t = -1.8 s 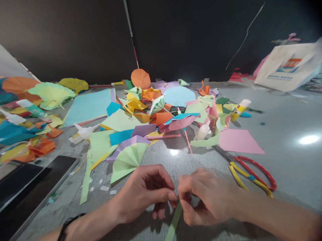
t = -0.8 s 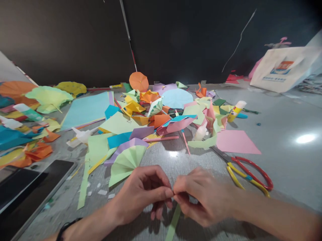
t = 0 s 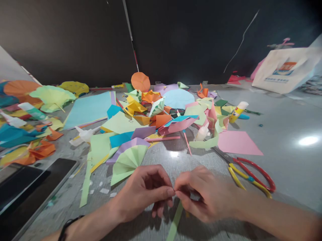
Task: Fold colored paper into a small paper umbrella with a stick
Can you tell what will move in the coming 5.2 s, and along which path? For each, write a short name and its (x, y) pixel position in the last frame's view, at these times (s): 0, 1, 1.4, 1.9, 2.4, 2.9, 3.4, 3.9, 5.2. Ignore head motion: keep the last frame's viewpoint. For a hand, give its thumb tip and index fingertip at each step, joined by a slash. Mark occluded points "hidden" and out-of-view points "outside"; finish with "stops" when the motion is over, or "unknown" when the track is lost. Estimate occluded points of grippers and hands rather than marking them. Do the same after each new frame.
left hand: (179, 189)/(168, 190) (179, 189)/(170, 191) (179, 189)/(170, 192) (177, 186)/(169, 189) (178, 189)/(175, 198) (178, 189)/(176, 200) (176, 188)/(175, 197) (175, 183)/(173, 194) (174, 179)/(172, 194)
right hand: (182, 192)/(177, 192) (179, 194)/(176, 193) (181, 194)/(179, 195) (180, 193)/(176, 190) (181, 194)/(178, 196) (184, 191)/(182, 193) (179, 193)/(178, 194) (180, 192)/(179, 191) (177, 187)/(175, 185)

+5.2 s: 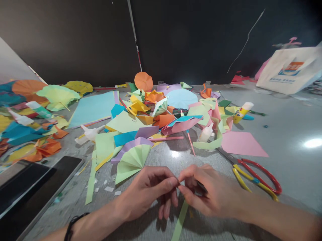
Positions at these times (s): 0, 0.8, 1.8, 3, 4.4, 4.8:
narrow light green paper strip: (181, 218) (180, 220) (183, 215) (179, 172) (164, 151) (158, 151)
left hand: (180, 179)/(177, 194) (181, 180)/(178, 198) (173, 165)/(169, 177) (171, 164)/(166, 165) (172, 175)/(173, 180) (173, 178)/(177, 181)
right hand: (182, 187)/(180, 185) (184, 189)/(183, 191) (184, 177)/(177, 178) (180, 224)/(171, 221) (183, 175)/(169, 173) (181, 175)/(172, 176)

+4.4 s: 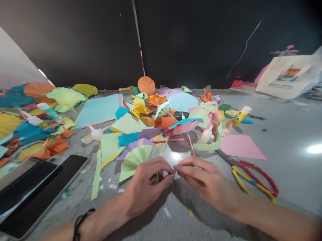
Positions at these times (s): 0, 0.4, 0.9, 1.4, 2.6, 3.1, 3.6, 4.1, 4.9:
narrow light green paper strip: (166, 151) (160, 151) (154, 157) (154, 153) (259, 194) (263, 194) hidden (152, 132) (156, 172)
blue and pink paper umbrella: (186, 126) (186, 126) (186, 126) (186, 126) (186, 126) (164, 158) (169, 147) (177, 163) (171, 164)
left hand: (173, 173)/(174, 179) (174, 176)/(178, 179) (174, 177)/(181, 179) (174, 172)/(176, 172) (184, 118)/(182, 117) (146, 159)/(148, 158) (155, 145)/(154, 149) (156, 164)/(160, 171) (156, 161)/(161, 165)
right hand: (184, 173)/(171, 171) (182, 174)/(173, 174) (181, 175)/(178, 175) (184, 174)/(179, 175) (315, 173)/(319, 173) outside unknown

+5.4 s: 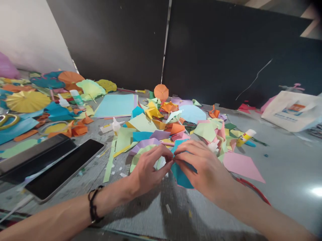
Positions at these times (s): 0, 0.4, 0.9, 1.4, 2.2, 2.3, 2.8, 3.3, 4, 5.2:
narrow light green paper strip: (169, 169) (169, 171) (172, 177) (168, 181) (170, 184) (171, 184) (172, 183) (174, 182) (173, 182) (162, 189)
blue and pink paper umbrella: (182, 164) (183, 166) (185, 172) (184, 166) (184, 163) (184, 163) (185, 164) (186, 165) (185, 169) (191, 164)
left hand: (172, 159)/(172, 162) (173, 159)/(174, 159) (175, 162)/(176, 167) (175, 164)/(176, 169) (173, 168)/(175, 173) (173, 168)/(174, 173) (173, 169)/(175, 174) (174, 169)/(175, 174) (173, 169)/(174, 174) (158, 174)/(151, 183)
right hand: (176, 158)/(174, 165) (180, 158)/(177, 168) (178, 158)/(179, 169) (179, 159)/(178, 169) (181, 160)/(179, 166) (181, 160)/(179, 167) (179, 161)/(179, 170) (180, 162)/(179, 170) (183, 161)/(177, 169) (209, 146)/(213, 151)

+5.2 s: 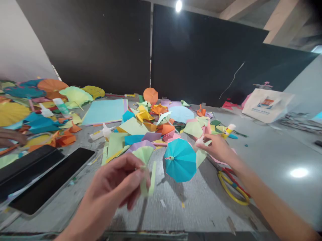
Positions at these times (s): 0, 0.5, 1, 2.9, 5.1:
narrow light green paper strip: (152, 182) (178, 222) (172, 223) (161, 171) (139, 198)
blue and pink paper umbrella: (180, 160) (180, 160) (180, 160) (179, 164) (181, 178)
red and yellow scissors: (230, 183) (230, 183) (230, 183) hidden (174, 210)
white glue bottle: (201, 142) (236, 172) (229, 198) (232, 155) (232, 155)
left hand: (147, 169)/(143, 179) (181, 197)/(174, 203) (176, 190)/(172, 196) (163, 161)/(158, 168) (165, 172)/(157, 182)
right hand: (195, 142)/(199, 146) (234, 181)/(230, 153) (202, 196)/(212, 193) unknown

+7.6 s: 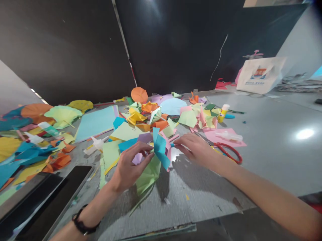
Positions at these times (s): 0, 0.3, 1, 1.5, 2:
blue and pink paper umbrella: (162, 149) (160, 146) (164, 157) (164, 160) (166, 160)
left hand: (153, 153)/(154, 151) (152, 153)/(152, 150) (156, 159)/(158, 159) (157, 161)/(160, 162) (157, 162)/(161, 162)
right hand: (177, 146)/(173, 146) (180, 143)/(176, 143) (176, 152)/(173, 154) (172, 160)/(171, 158) (174, 157)/(170, 155)

